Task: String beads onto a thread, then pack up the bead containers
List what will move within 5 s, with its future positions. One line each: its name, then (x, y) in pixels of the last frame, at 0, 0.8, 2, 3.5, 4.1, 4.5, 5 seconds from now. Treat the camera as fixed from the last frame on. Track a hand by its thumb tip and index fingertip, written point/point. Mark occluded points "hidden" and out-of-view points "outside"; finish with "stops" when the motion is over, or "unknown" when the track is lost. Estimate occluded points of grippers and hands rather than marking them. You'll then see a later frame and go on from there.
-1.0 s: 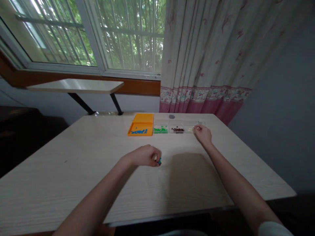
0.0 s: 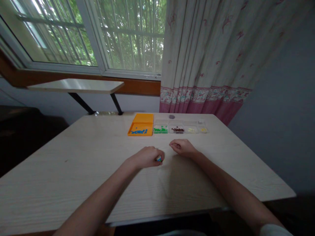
left hand: (159, 163)/(162, 162) (166, 144)/(165, 145) (165, 144)/(165, 144) (154, 157)/(161, 159) (159, 152)/(160, 151) (158, 151)/(160, 152) (160, 149)/(161, 150)
right hand: (172, 146)/(170, 146) (167, 148)/(165, 146) (169, 146)/(168, 145) (184, 130)/(183, 129) (171, 143)/(170, 142) (167, 149)/(165, 149) (166, 151)/(164, 150)

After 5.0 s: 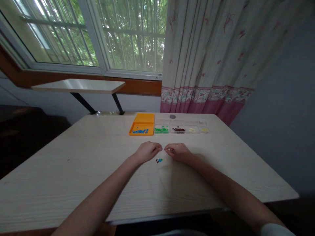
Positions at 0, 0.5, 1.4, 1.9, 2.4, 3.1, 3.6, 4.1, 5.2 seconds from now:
blue bead: hidden (164, 148) (166, 145) (156, 134) (147, 130) hidden hidden hidden hidden
green bead: hidden hidden hidden hidden hidden hidden (165, 147) (165, 147) (157, 134)
left hand: (160, 149)/(162, 150) (165, 146)/(164, 152) (164, 146)/(164, 146) (154, 135)/(154, 134) (146, 129)/(145, 129) (143, 132)/(144, 131) (163, 148)/(164, 147) (163, 148)/(164, 148) (155, 137)/(155, 135)
right hand: (167, 150)/(165, 150) (166, 148)/(165, 147) (168, 146)/(167, 145) (165, 162)/(163, 158) (165, 161)/(163, 160) (166, 160)/(163, 160) (167, 148)/(166, 147) (166, 147)/(166, 147) (168, 159)/(165, 156)

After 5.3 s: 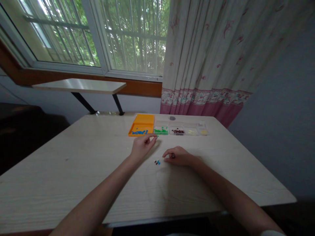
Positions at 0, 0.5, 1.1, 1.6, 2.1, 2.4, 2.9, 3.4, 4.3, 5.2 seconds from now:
white bead: hidden hidden (165, 148) (164, 148) (164, 149) (164, 149) (173, 139) (179, 133) hidden hidden
left hand: (155, 138)/(156, 137) (155, 130)/(154, 130) (162, 148)/(163, 147) (163, 149)/(163, 149) (163, 148)/(163, 148) (163, 149)/(163, 149) (155, 154)/(157, 156) (153, 162)/(155, 161) (157, 158)/(156, 159) (165, 148)/(163, 150)
right hand: (166, 161)/(164, 158) (165, 156)/(164, 157) (165, 148)/(164, 150) (165, 148)/(165, 150) (165, 151)/(165, 148) (165, 151)/(165, 148) (173, 142)/(173, 140) (180, 134)/(180, 133) (175, 142)/(173, 141) (165, 149)/(165, 148)

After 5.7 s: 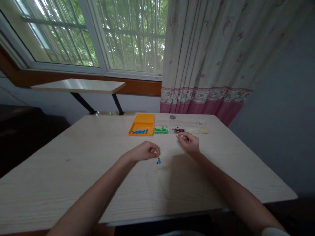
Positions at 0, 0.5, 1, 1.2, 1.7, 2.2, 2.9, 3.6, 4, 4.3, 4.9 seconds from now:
dark brown bead: (158, 158) (159, 158) (159, 158) (160, 156) (163, 148) (164, 149) (179, 133) hidden hidden hidden hidden
blue bead: hidden hidden hidden hidden (159, 162) (159, 162) hidden hidden hidden (164, 146) (165, 145)
left hand: (159, 157)/(159, 157) (158, 160)/(159, 159) (157, 158)/(159, 159) (157, 157)/(159, 157) (162, 149)/(162, 149) (162, 150)/(162, 150) (161, 164)/(157, 160) (164, 157)/(161, 159) (162, 144)/(161, 147) (164, 146)/(164, 148) (164, 147)/(163, 145)
right hand: (178, 136)/(177, 136) (178, 136)/(178, 136) (195, 128)/(195, 128) (192, 129)/(191, 128) (165, 150)/(164, 148) (166, 151)/(164, 149) (181, 135)/(180, 133) (184, 129)/(184, 129) (167, 147)/(165, 143) (165, 149)/(165, 148) (167, 147)/(167, 146)

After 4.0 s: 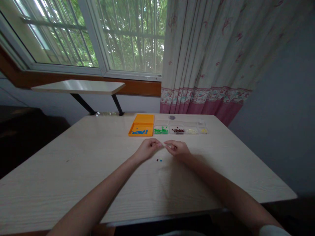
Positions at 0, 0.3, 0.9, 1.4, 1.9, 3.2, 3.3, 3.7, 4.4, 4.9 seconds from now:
blue bead: hidden (164, 147) (165, 145) (164, 144) (155, 135) hidden hidden hidden hidden hidden
white bead: hidden hidden hidden hidden hidden hidden (164, 153) (164, 148) (165, 148) (166, 145)
left hand: (162, 145)/(161, 147) (164, 147)/(164, 149) (164, 147)/(163, 145) (162, 145)/(161, 143) (154, 137)/(154, 135) (145, 134)/(145, 134) (153, 141)/(154, 142) (164, 148)/(163, 149) stops
right hand: (167, 147)/(165, 144) (165, 149)/(164, 148) (167, 147)/(167, 146) (168, 147)/(166, 145) (165, 162)/(163, 162) (165, 157)/(164, 157) (165, 154)/(164, 153) (166, 149)/(165, 147) (166, 149)/(165, 148) (168, 146)/(168, 145)

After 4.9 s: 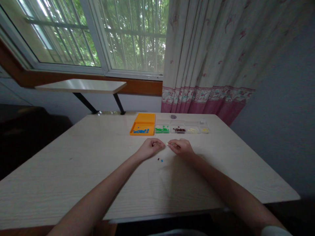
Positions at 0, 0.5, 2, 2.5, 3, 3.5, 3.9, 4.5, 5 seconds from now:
white bead: (167, 144) (182, 131) hidden hidden hidden hidden hidden hidden hidden
dark brown bead: (158, 159) (158, 159) hidden (165, 148) (164, 148) (177, 135) (181, 133) (181, 132) hidden
left hand: (163, 146)/(164, 147) (161, 148)/(162, 149) (163, 148)/(163, 150) (166, 147)/(164, 151) (165, 148)/(164, 151) (162, 162)/(161, 160) (163, 163)/(163, 163) (164, 158)/(163, 159) (163, 157)/(164, 157)
right hand: (169, 145)/(169, 144) (183, 133)/(182, 132) (168, 149)/(165, 148) (168, 148)/(165, 148) (168, 149)/(165, 149) (179, 136)/(177, 135) (182, 134)/(180, 132) (182, 133)/(181, 132) (184, 130)/(184, 129)

